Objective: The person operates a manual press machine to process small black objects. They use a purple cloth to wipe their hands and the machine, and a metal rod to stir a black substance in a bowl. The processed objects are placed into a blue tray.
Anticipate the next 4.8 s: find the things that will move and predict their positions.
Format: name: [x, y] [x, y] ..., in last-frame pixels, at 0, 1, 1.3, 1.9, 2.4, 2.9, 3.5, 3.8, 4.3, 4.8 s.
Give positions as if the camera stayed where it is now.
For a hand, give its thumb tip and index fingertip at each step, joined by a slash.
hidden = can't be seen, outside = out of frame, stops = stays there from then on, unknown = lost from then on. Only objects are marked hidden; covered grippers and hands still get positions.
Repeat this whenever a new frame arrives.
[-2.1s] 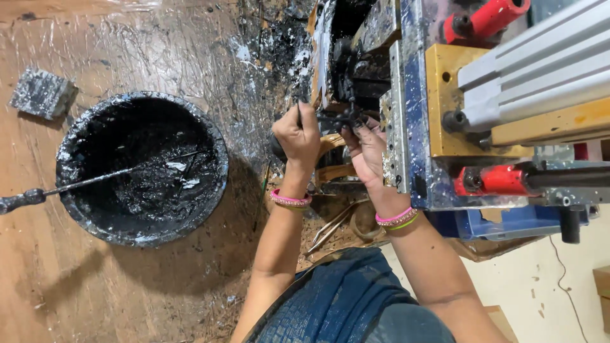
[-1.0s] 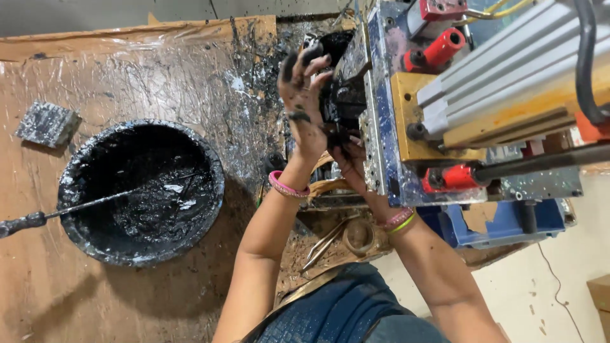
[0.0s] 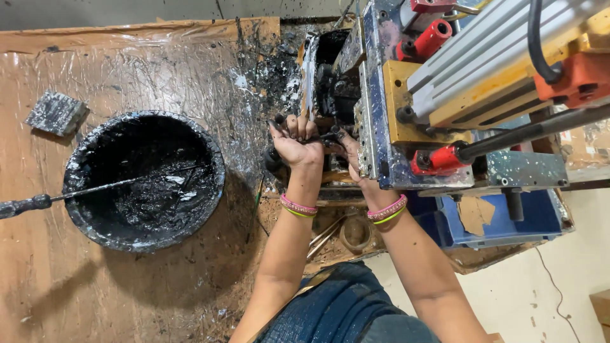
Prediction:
black hex key: [319, 139] [303, 127] [310, 129] [316, 129] [282, 166] [279, 248] stops
left hand: [267, 121]/[285, 131] [260, 117]/[266, 93] [278, 118]/[284, 93] [299, 123]/[303, 133] [263, 164]/[271, 174] [246, 242]/[237, 237] [276, 219]/[263, 205] [268, 221]/[256, 209] [261, 226]/[253, 213] [273, 217]/[267, 204]
right hand: [338, 133]/[343, 117] [338, 134]/[347, 118] [339, 132]/[346, 118] [335, 130]/[337, 119] [300, 159]/[294, 153] [424, 230]/[421, 237] [544, 242]/[529, 201] [548, 222]/[540, 189] [533, 188]/[518, 169] [521, 186]/[507, 166]

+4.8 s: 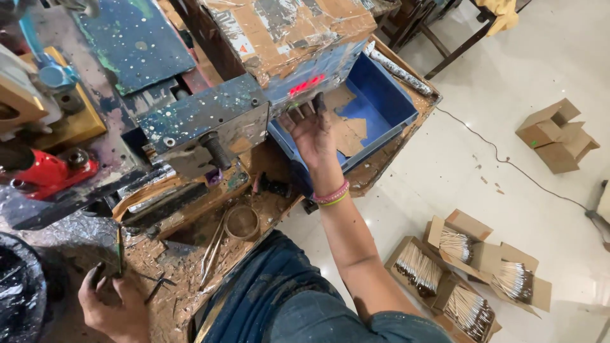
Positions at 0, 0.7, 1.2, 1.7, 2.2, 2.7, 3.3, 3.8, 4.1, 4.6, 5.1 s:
left hand: [118, 281]/[101, 275] [107, 287]/[91, 279] [118, 284]/[105, 278] [127, 280]/[118, 276] [107, 315]/[90, 309] [97, 312]/[80, 308] [86, 296]/[68, 293] [73, 284]/[53, 279] [57, 265]/[36, 258] [38, 114]/[61, 117] [64, 105]/[90, 127]
right hand: [328, 100]/[312, 88] [336, 86]/[320, 78] [333, 87]/[322, 77] [298, 117]/[298, 105] [304, 112]/[297, 95] [308, 117]/[297, 104] [302, 118]/[293, 109] [306, 120]/[295, 110] [307, 126]/[295, 115] [135, 141]/[146, 130] [117, 119]/[110, 98]

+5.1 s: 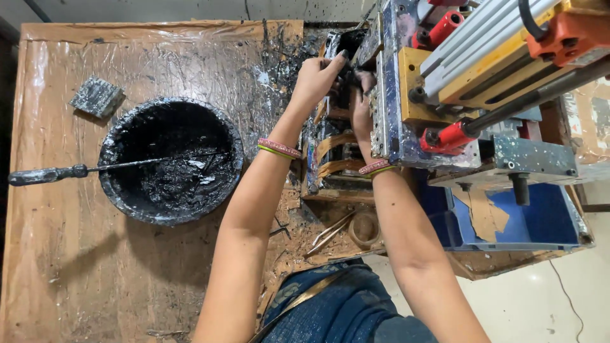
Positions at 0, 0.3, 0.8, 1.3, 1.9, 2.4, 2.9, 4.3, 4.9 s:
left hand: [342, 55]/[334, 79] [344, 55]/[332, 79] [336, 68]/[332, 65] [341, 52]/[337, 80] [335, 49]/[326, 68] [342, 52]/[333, 69] [340, 63]/[337, 60] [340, 60]/[335, 45] [335, 64]/[336, 58]
right hand: [356, 85]/[367, 69] [345, 120]/[360, 94] [337, 159]/[347, 132] [333, 172]/[336, 153] [329, 179]/[334, 161] [326, 179]/[327, 161] [333, 162]/[335, 138] [331, 175]/[330, 153] [343, 135]/[347, 107]

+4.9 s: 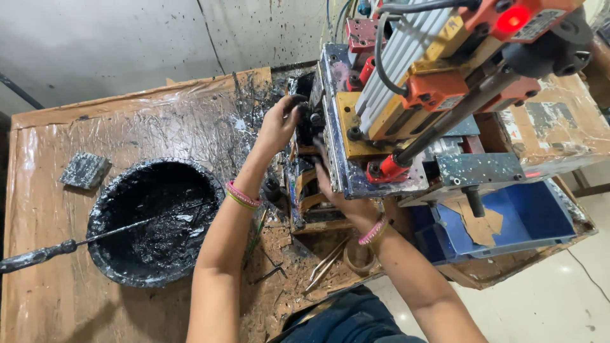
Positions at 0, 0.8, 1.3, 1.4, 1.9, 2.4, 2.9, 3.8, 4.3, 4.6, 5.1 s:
left hand: [298, 104]/[299, 98] [306, 111]/[306, 99] [300, 102]/[302, 103] [300, 101]/[304, 101] [284, 95]/[292, 110] [280, 102]/[284, 109] [223, 132]/[234, 126] [220, 165]/[235, 161] [225, 165]/[238, 163] [225, 164]/[239, 161] [229, 164]/[244, 161]
right hand: [315, 170]/[313, 144] [320, 126]/[318, 111] [314, 126]/[323, 108] [313, 120]/[324, 106] [319, 107]/[323, 110] [321, 131]/[324, 133] [451, 202]/[441, 203] [471, 179]/[464, 164] [470, 179]/[464, 166] stops

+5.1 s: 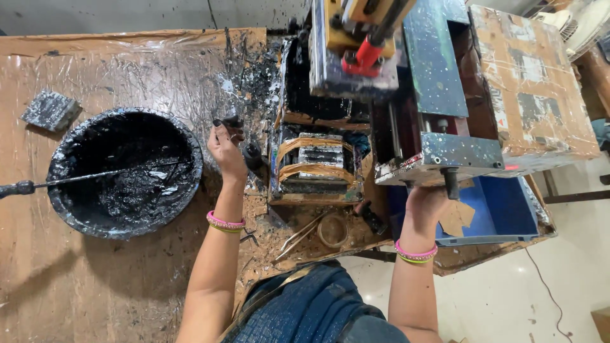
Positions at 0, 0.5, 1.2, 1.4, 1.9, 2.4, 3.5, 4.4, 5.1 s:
ink-stained black squeeze bottle: [253, 157] [253, 157] [249, 108] [249, 104] [258, 91] [259, 89] [227, 154] hidden hidden
left hand: [218, 125]/[234, 124] [260, 167]/[237, 149] [252, 123]/[240, 98] [251, 120]/[240, 95] [255, 94]/[259, 83] [257, 93]/[262, 83] [242, 157]/[210, 138] [303, 58]/[298, 81] [297, 68]/[298, 71]
right hand: [455, 174]/[449, 160] [454, 174]/[447, 161] [450, 170]/[447, 158] [450, 171]/[447, 158] [451, 174]/[446, 161] [453, 174]/[448, 162] [378, 199]/[369, 191] [316, 89]/[313, 85] [290, 161]/[291, 138]

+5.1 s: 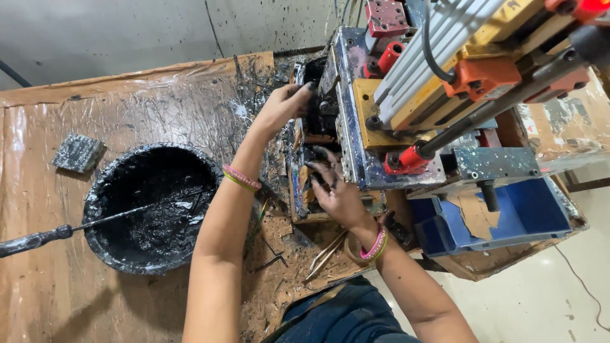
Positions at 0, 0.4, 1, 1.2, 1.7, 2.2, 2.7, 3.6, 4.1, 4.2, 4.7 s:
left hand: [310, 92]/[311, 94] [312, 97]/[314, 95] [311, 96]/[312, 91] [314, 93]/[311, 81] [306, 94]/[306, 84] [278, 124]/[272, 108] [246, 178]/[237, 168] [217, 189]/[204, 183] [207, 213]/[194, 211] [206, 216]/[194, 213] [198, 222]/[188, 220]
right hand: [313, 184]/[313, 162] [311, 188]/[310, 165] [312, 190]/[310, 167] [311, 190]/[306, 171] [321, 146]/[332, 126] [321, 113]/[336, 103] [324, 114]/[334, 100] [476, 176]/[468, 163] [475, 171]/[464, 157] [476, 175]/[467, 159] [482, 182]/[473, 167]

